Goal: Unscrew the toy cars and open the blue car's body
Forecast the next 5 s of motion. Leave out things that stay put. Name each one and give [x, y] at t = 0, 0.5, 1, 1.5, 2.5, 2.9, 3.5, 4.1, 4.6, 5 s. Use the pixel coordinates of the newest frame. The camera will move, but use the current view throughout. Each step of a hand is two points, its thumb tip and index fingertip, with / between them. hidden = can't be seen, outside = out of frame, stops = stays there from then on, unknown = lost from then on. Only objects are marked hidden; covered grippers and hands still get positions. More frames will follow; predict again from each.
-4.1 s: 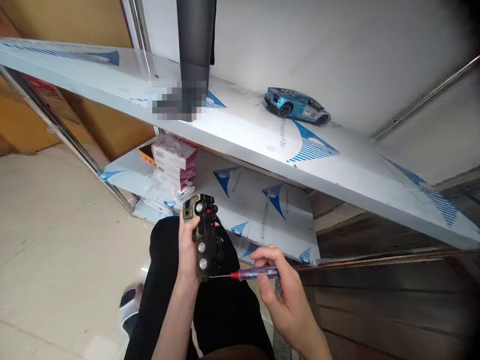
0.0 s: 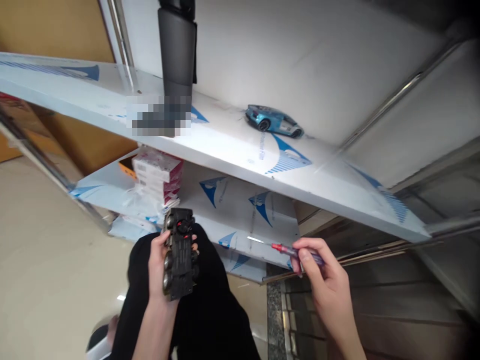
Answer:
olive green toy military truck: [180, 253] [190, 246] [198, 241] [197, 240] [209, 262] [209, 262] [207, 258] [204, 257] [207, 255] [206, 254]
screwdriver with purple and red handle: [287, 251] [357, 145] [330, 153] [326, 153] [266, 240] [260, 243] [253, 241] [245, 236] stops
right hand: [299, 249]/[294, 250] [358, 139]/[356, 145] [333, 144]/[330, 152] [330, 146]/[328, 153] [273, 236]/[271, 241] [265, 240]/[264, 245] [253, 241]/[253, 236] [259, 230]/[249, 222] [253, 231]/[246, 226] [252, 231]/[244, 225]

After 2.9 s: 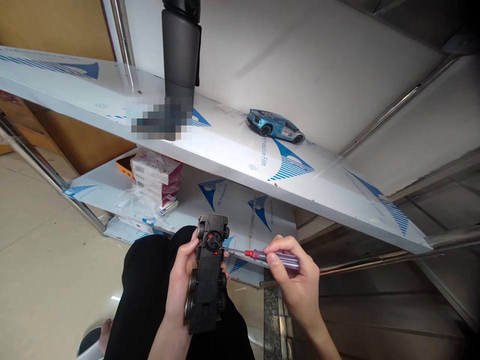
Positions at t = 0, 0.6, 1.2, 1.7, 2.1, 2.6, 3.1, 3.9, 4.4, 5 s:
screwdriver with purple and red handle: [263, 256] [255, 254] [247, 248] [246, 246] [245, 249] [242, 252] [243, 251] [247, 250] [245, 254] [245, 254]
left hand: [203, 238]/[216, 238] [203, 238]/[202, 224] [198, 237]/[200, 224] [202, 238]/[200, 221] [201, 236]/[198, 220] stops
right hand: [267, 253]/[266, 258] [255, 254]/[255, 250] [261, 242]/[251, 233] [255, 243]/[248, 238] [254, 242]/[246, 236] [251, 249]/[244, 242] [254, 249]/[246, 243] [255, 244]/[249, 239] [253, 250]/[248, 244] [254, 251]/[248, 247]

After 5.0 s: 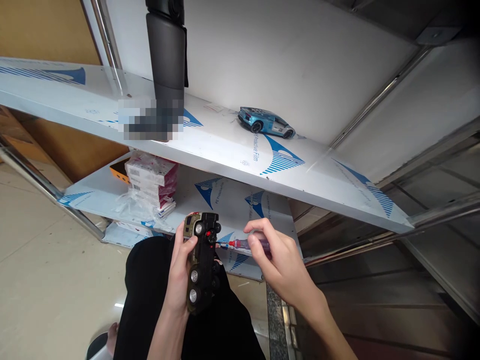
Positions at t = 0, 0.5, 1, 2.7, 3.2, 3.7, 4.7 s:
olive green toy military truck: [203, 262] [200, 260] [200, 260] [205, 252] [206, 249] [206, 247] [218, 275]
screwdriver with purple and red handle: [242, 244] [238, 247] [238, 245] [335, 128] [304, 136] [313, 132] [259, 252]
right hand: [250, 241]/[245, 238] [247, 245]/[242, 245] [247, 243]/[243, 241] [347, 108]/[336, 126] [302, 119]/[308, 133] [313, 113]/[314, 128] [271, 241]/[272, 258]

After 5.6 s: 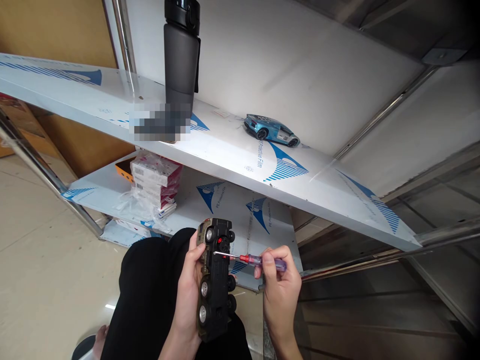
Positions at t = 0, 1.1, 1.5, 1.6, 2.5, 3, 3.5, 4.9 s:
olive green toy military truck: [215, 278] [211, 274] [211, 274] [211, 274] [210, 271] [203, 264] [205, 263] [207, 265]
screwdriver with purple and red handle: [252, 260] [251, 258] [251, 258] [251, 259] [248, 255] [241, 253] [242, 253] [246, 253]
left hand: [208, 242]/[208, 230] [206, 240]/[202, 223] [206, 240]/[202, 222] [206, 240]/[201, 221] [204, 239]/[200, 220] [199, 236]/[194, 218] stops
right hand: [264, 249]/[264, 268] [257, 254]/[259, 256] [263, 254]/[259, 255] [264, 253]/[259, 255] [267, 248]/[257, 243] [259, 244]/[247, 243] [259, 245]/[246, 245] [260, 248]/[252, 243]

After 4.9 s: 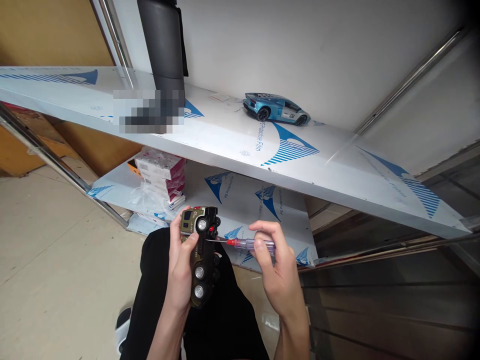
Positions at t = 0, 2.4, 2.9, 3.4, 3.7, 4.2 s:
olive green toy military truck: [203, 255] hidden [185, 251] [185, 253] [185, 258] [194, 263]
screwdriver with purple and red handle: [241, 243] [246, 238] [252, 235] stops
right hand: [256, 237]/[248, 232] [257, 228]/[250, 236] stops

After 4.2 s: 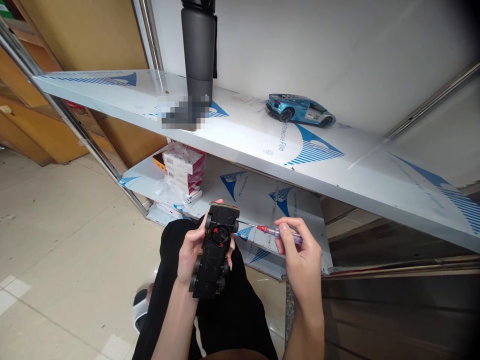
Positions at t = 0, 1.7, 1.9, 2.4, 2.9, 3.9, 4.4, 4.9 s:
olive green toy military truck: [215, 251] [220, 248] [235, 261] [395, 133] [372, 139] stops
screwdriver with purple and red handle: [271, 231] [284, 230] [289, 230] [300, 224] [305, 221] [292, 213] [275, 218] [287, 227]
blue toy sports car: [301, 111] [301, 111] [301, 111] [301, 111] [301, 111] [308, 107] [300, 81] hidden
left hand: [206, 226]/[219, 203] [221, 226]/[233, 211] [248, 235]/[237, 203] [411, 145]/[478, 110] [385, 150]/[417, 131] [315, 118]/[321, 90] [294, 113]/[341, 20] unknown
right hand: [281, 223]/[274, 228] [298, 221]/[287, 226] [302, 222]/[290, 227] [311, 214]/[299, 219] [316, 212]/[302, 217] [305, 202]/[286, 210] [288, 206]/[273, 214] [300, 218]/[286, 223]

